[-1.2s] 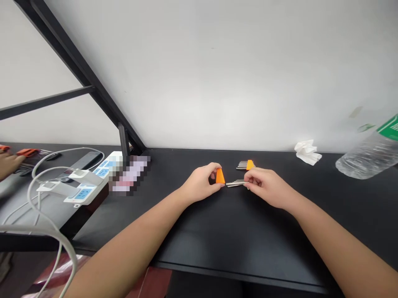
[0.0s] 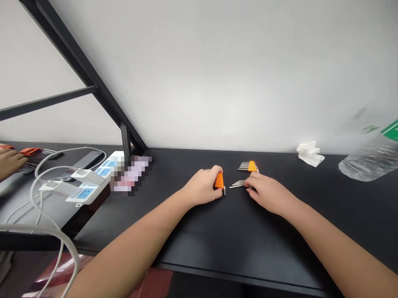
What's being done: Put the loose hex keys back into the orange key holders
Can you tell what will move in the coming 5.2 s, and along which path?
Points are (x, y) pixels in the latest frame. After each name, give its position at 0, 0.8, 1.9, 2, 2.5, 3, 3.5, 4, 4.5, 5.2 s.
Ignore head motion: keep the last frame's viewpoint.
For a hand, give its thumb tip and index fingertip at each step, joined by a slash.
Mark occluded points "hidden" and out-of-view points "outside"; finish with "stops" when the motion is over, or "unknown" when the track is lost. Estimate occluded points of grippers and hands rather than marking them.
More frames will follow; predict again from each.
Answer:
orange hex key holder: (220, 180) (221, 182) (229, 183) (229, 184) (230, 190) (226, 184) (225, 185) (227, 188) (226, 185) (226, 184)
silver hex key: (236, 186) (240, 187) (236, 189) (237, 189) (236, 196) hidden hidden hidden hidden hidden
silver hex key: hidden hidden hidden hidden hidden (242, 187) (241, 188) (235, 188) (231, 187) hidden
left hand: (220, 189)/(223, 176) (223, 191)/(223, 180) (231, 192)/(233, 177) (230, 191)/(232, 176) (233, 202)/(238, 183) (226, 193)/(233, 181) (226, 193)/(232, 183) (228, 195)/(233, 182) (228, 193)/(232, 180) (228, 191)/(231, 176)
right hand: (251, 188)/(248, 192) (251, 187)/(252, 193) (234, 190)/(240, 193) (236, 191)/(245, 198) (235, 194)/(239, 201) (251, 188)/(250, 191) (253, 196)/(253, 198) (246, 190)/(242, 195) (246, 187)/(240, 187) (250, 185)/(246, 186)

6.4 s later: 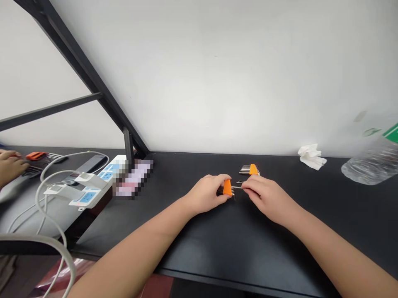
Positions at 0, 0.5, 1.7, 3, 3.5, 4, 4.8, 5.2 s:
orange hex key holder: (228, 188) (228, 190) (226, 190) (228, 188) (231, 193) (235, 197) (227, 185) (229, 189)
thin silver hex key: hidden hidden (245, 185) (238, 184) (237, 190) (240, 194) hidden hidden
left hand: (228, 196)/(232, 180) (230, 197)/(234, 182) (226, 196)/(231, 182) (228, 197)/(231, 181) (232, 200)/(236, 188) (237, 203)/(241, 188) (228, 194)/(230, 178) (229, 197)/(232, 181)
right hand: (247, 188)/(241, 192) (247, 191)/(239, 194) (257, 188)/(255, 194) (250, 184)/(243, 189) (243, 192)/(240, 197) (237, 189)/(244, 201) (254, 200)/(254, 204) (247, 190)/(249, 194)

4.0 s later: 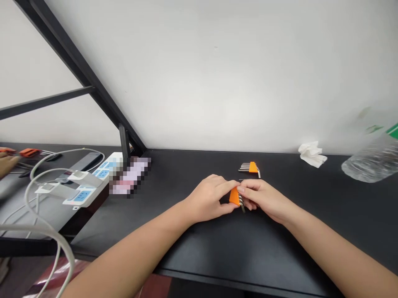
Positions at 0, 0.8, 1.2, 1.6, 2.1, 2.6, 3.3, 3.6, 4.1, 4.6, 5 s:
orange hex key holder: (234, 196) (226, 184) (227, 188) (228, 188) (231, 193) stops
thin silver hex key: hidden (242, 193) (237, 184) (237, 185) (239, 190) hidden hidden hidden hidden hidden hidden
tiny silver hex key: (242, 180) (242, 180) (242, 180) (242, 180) (242, 180) (242, 180) (245, 187) (238, 185) stops
left hand: (236, 202)/(240, 187) (226, 192)/(229, 176) (228, 196)/(231, 180) (228, 197)/(232, 181) (234, 203)/(237, 187) (230, 197)/(234, 180) (229, 198)/(233, 180) (230, 198)/(233, 182) (230, 198)/(233, 181) (230, 201)/(233, 185) (232, 202)/(236, 185)
right hand: (236, 188)/(243, 200) (253, 199)/(253, 202) (247, 188)/(248, 193) (245, 188)/(248, 194) (244, 190)/(243, 195) (244, 182)/(247, 186) (254, 194)/(255, 196) (247, 190)/(248, 194) (248, 187)/(245, 192) (247, 188)/(243, 193) (245, 189)/(241, 195)

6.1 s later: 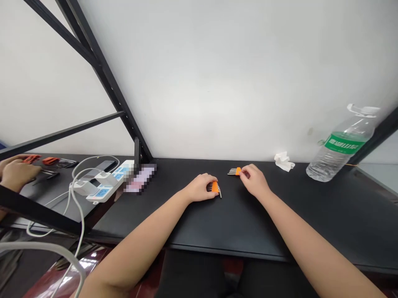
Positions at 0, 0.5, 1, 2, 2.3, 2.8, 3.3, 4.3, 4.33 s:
orange hex key holder: (215, 187) (205, 176) (205, 171) stops
orange hex key holder: (238, 171) (237, 177) (228, 183) (224, 188) (227, 192) (227, 189) (223, 186) (221, 190) (221, 189)
bunch of silver hex keys: (232, 171) (231, 179) (223, 186) (219, 189) (222, 194) (231, 188) (233, 185) (238, 186) (238, 187)
left hand: (217, 195)/(218, 183) (205, 179)/(207, 170) (230, 192)/(230, 180) (222, 191)/(224, 185) (228, 196)/(225, 187) (228, 194)/(221, 191) (224, 193)/(218, 189) (223, 196)/(214, 192) (223, 197)/(214, 192)
right hand: (238, 174)/(240, 176) (243, 180)/(242, 179) (233, 188)/(237, 189) (228, 189)/(229, 191) (229, 192)/(228, 194) (231, 189)/(230, 193) (234, 186)/(229, 186) (244, 185)/(246, 189) (244, 185)/(246, 189)

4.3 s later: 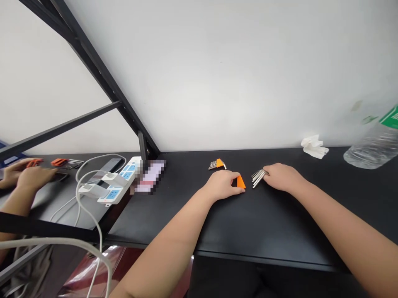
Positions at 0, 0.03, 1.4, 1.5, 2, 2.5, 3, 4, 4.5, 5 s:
bunch of silver hex keys: (258, 176) (258, 177) (258, 174) (259, 174) (259, 172) (260, 173) (258, 180) (259, 190) stops
left hand: (245, 191)/(234, 186) (245, 191)/(234, 187) (245, 190)/(241, 182) (245, 190)/(241, 182) (245, 190)/(240, 181) (244, 189)/(240, 179) (243, 187)/(240, 178) stops
right hand: (267, 175)/(269, 180) (267, 175)/(270, 179) (265, 174)/(264, 174) (265, 174)/(266, 175) (266, 171)/(271, 174) (270, 172)/(269, 176) (271, 184)/(271, 187) (265, 180)/(262, 184) (263, 167)/(262, 167) (273, 179)/(268, 179)

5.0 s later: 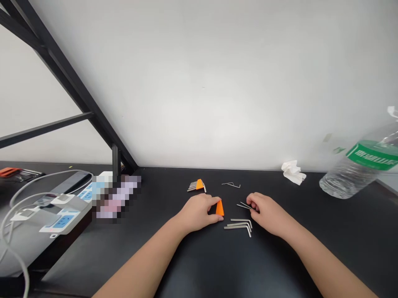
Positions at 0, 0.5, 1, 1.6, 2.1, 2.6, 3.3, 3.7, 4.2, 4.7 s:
small silver hex key: (229, 184) (229, 184) (229, 184) (249, 199) (244, 213) (241, 221) (240, 221) (242, 225) hidden hidden
right hand: (255, 209)/(250, 208) (248, 228)/(243, 228) (240, 198)/(235, 188) (260, 203)/(252, 203) (255, 212)/(252, 222) (249, 224)/(251, 232) (250, 221)/(256, 233) (247, 234)/(251, 238) (252, 240)/(251, 237) (233, 183)/(227, 178)

